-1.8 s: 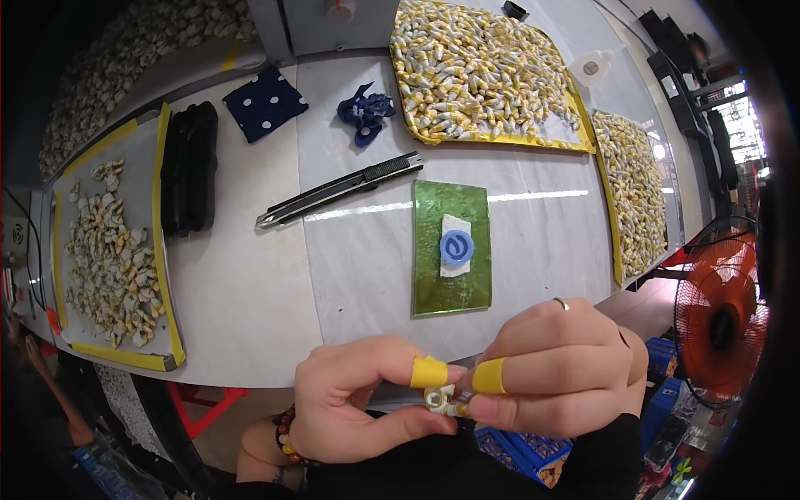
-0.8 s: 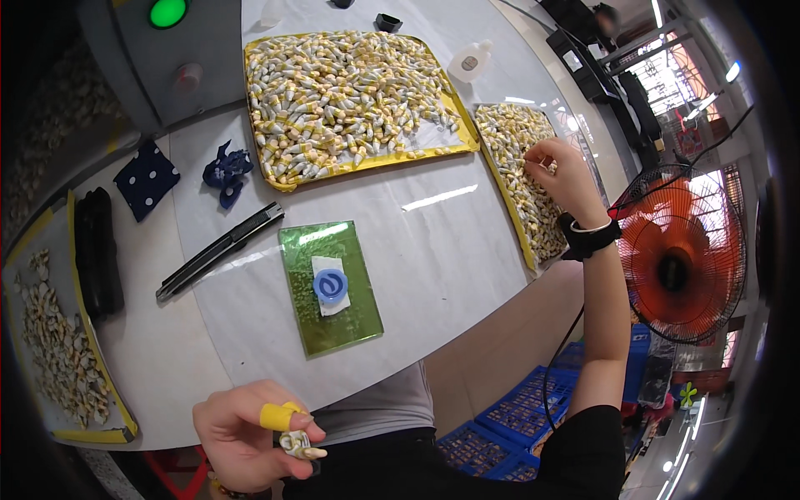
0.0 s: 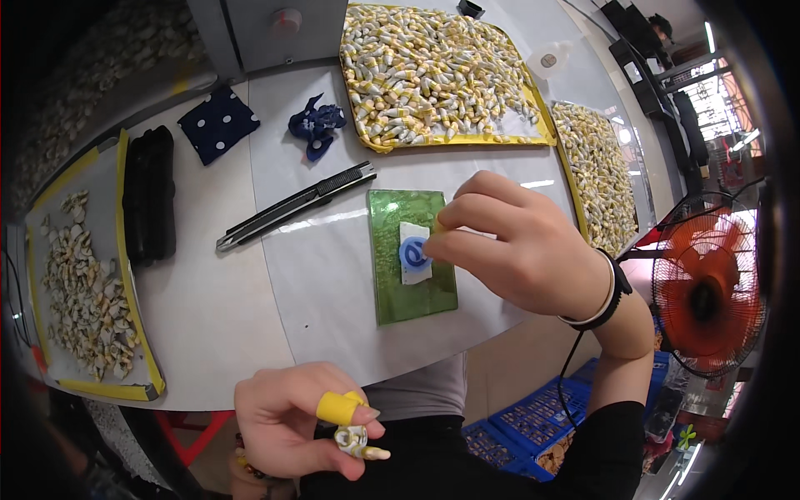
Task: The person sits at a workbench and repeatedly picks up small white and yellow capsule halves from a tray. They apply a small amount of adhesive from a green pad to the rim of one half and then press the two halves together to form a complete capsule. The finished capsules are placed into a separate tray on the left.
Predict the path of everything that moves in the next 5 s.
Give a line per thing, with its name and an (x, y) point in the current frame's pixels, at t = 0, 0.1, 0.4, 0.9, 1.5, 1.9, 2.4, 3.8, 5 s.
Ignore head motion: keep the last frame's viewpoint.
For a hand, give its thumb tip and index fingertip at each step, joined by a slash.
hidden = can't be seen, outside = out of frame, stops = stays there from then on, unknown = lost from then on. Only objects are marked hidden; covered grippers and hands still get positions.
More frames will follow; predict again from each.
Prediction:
white and gold figurine torso: (351, 440) (348, 435) (350, 430) (388, 422) (402, 430) (407, 431) (402, 416) (410, 414) hidden
white and yellow figurine limb: (375, 454) (371, 449) (377, 448) (418, 432) (428, 434) (431, 434) (424, 432) (434, 432) hidden
left hand: (363, 475)/(355, 414) (364, 472)/(352, 410) (368, 468)/(348, 402) (405, 432)/(383, 399) (420, 439)/(398, 414) (428, 436)/(404, 412) (412, 409)/(395, 389) (417, 435)/(407, 396) (58, 295)/(39, 258)
right hand: (461, 259)/(451, 243) (453, 269)/(448, 253) (450, 278)/(445, 262) (433, 390)/(441, 382) (419, 410)/(438, 402) (428, 412)/(440, 400) (434, 406)/(435, 398) (431, 427)/(434, 404) (499, 393)/(527, 362)

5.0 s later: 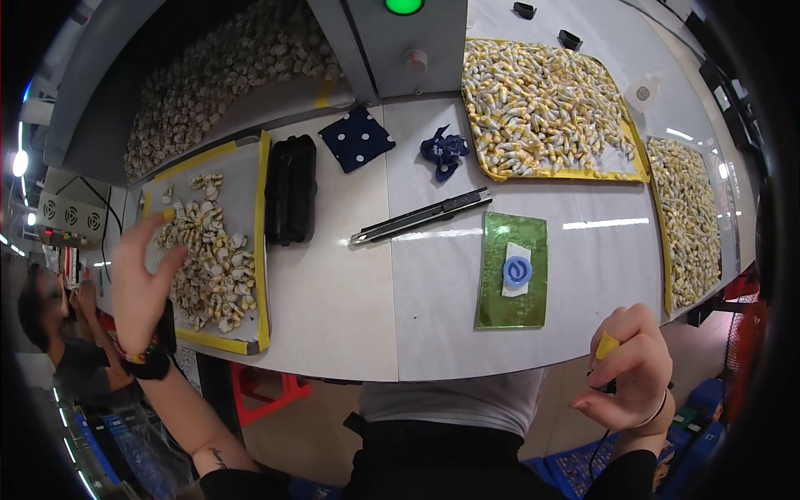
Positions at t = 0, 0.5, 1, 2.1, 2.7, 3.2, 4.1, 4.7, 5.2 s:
white and gold figurine torso: hidden hidden hidden (428, 429) (431, 429) (434, 426) (434, 394) (454, 390) (464, 406)
left hand: (180, 249)/(164, 217) (287, 79)/(280, 62) (224, 309)/(252, 306) (418, 460)/(450, 413) (418, 458)/(445, 417) (420, 456)/(448, 411) (398, 404)/(445, 380) (419, 375)/(460, 382) (439, 388)/(494, 391)
right hand: (560, 407)/(590, 381) (590, 391)/(611, 381) (665, 244)/(674, 236) (613, 147)/(615, 145) (618, 148)/(615, 136) (610, 146)/(612, 138) (556, 283)/(539, 272) (508, 359)/(499, 350) (487, 388)/(480, 376)

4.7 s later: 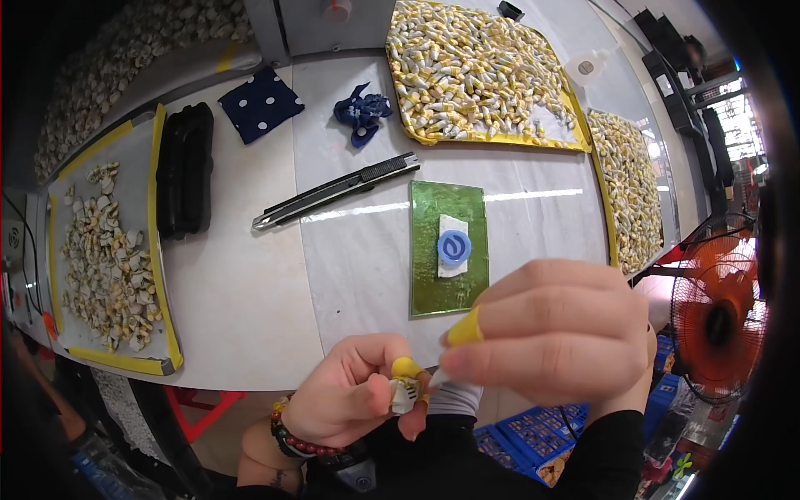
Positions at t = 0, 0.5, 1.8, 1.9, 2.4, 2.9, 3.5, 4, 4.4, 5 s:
white and gold figurine torso: (402, 395) (419, 412) (426, 405) (376, 409) (348, 407) (333, 406) (349, 417) (345, 413) (397, 421) (432, 424)
white and yellow figurine limb: (436, 379) hidden (452, 415) (384, 425) (350, 425) (335, 425) (365, 439) (360, 431) (425, 438) (458, 433)
white and yellow figurine limb: hidden hidden hidden hidden hidden hidden (479, 263) (470, 283) (462, 301) (448, 408)
left hand: (358, 386)/(406, 383) (385, 400)/(449, 389) (445, 438)/(418, 381) (384, 450)/(381, 376) (363, 435)/(345, 376) (336, 435)/(317, 368) (363, 454)/(352, 389) (356, 452)/(353, 382) (423, 464)/(394, 396) (446, 434)/(436, 399)
right hand: (464, 356)/(456, 349) (443, 390)/(433, 380) (522, 392)/(505, 397) (612, 279)/(615, 259) (635, 193)/(634, 188) (641, 187)/(642, 182) (507, 280)/(496, 267) (486, 270)/(489, 256) (487, 299)/(488, 298) (468, 410)/(475, 398)

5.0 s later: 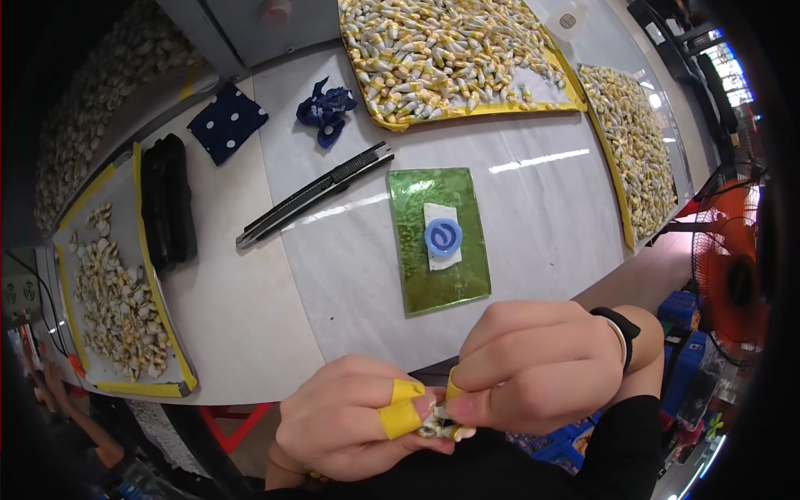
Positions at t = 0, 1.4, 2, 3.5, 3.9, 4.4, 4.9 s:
white and gold figurine torso: (434, 424) (411, 410) (432, 433) hidden hidden hidden hidden
white and yellow figurine limb: (461, 432) (411, 435) (445, 458) hidden hidden hidden hidden
white and yellow figurine limb: (442, 411) (433, 424) (437, 446) hidden hidden hidden hidden
white and gold figurine torso: hidden hidden hidden outside (390, 441) (383, 417) (412, 407)
white and yellow figurine limb: hidden hidden hidden hidden (467, 200) (454, 282) (427, 397)
left hand: (452, 432)/(434, 400) (446, 447)/(416, 383) (426, 462)/(431, 423) outside (376, 475)/(405, 428) (359, 450)/(400, 387) (358, 400)/(434, 389)
right hand: (465, 411)/(470, 400) (470, 421)/(468, 408) (459, 448)/(444, 432) (526, 89)/(535, 84) (513, 188)/(496, 179) (480, 254)/(479, 241) (464, 362)/(449, 376)

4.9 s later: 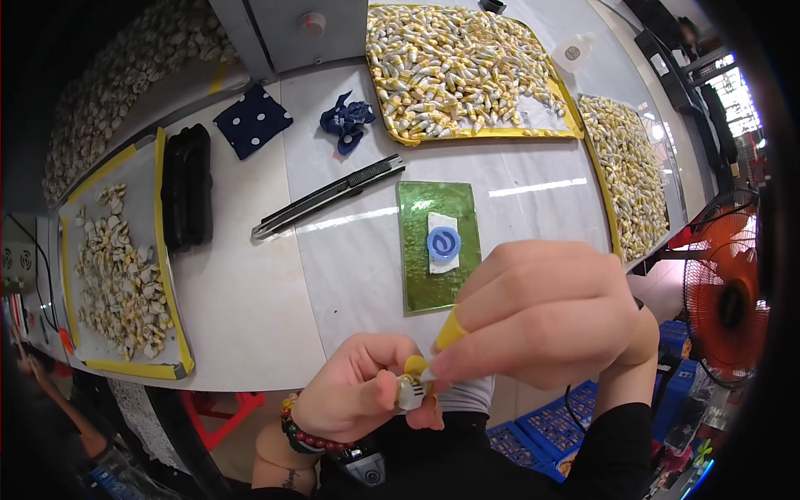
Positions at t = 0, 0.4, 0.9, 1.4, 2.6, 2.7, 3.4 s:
white and gold figurine torso: (410, 392) (430, 410) (439, 410) (357, 393) (357, 403) stops
white and yellow figurine limb: (428, 374) (404, 385) (377, 396) (354, 405) (364, 417) (367, 419) (370, 416)
white and yellow figurine limb: hidden hidden hidden hidden (515, 280) (515, 280) (479, 255)
left hand: (362, 379)/(430, 380) (402, 393)/(456, 389) (412, 399)/(455, 384) (358, 415)/(352, 356) (354, 439)/(364, 375) (356, 439)/(366, 377) (356, 432)/(369, 375)
right hand: (461, 345)/(449, 353) (451, 376)/(440, 375) (465, 375)/(446, 377) (645, 156)/(643, 147) (538, 264)/(550, 248) (516, 285)/(532, 268) (490, 247)/(493, 237)

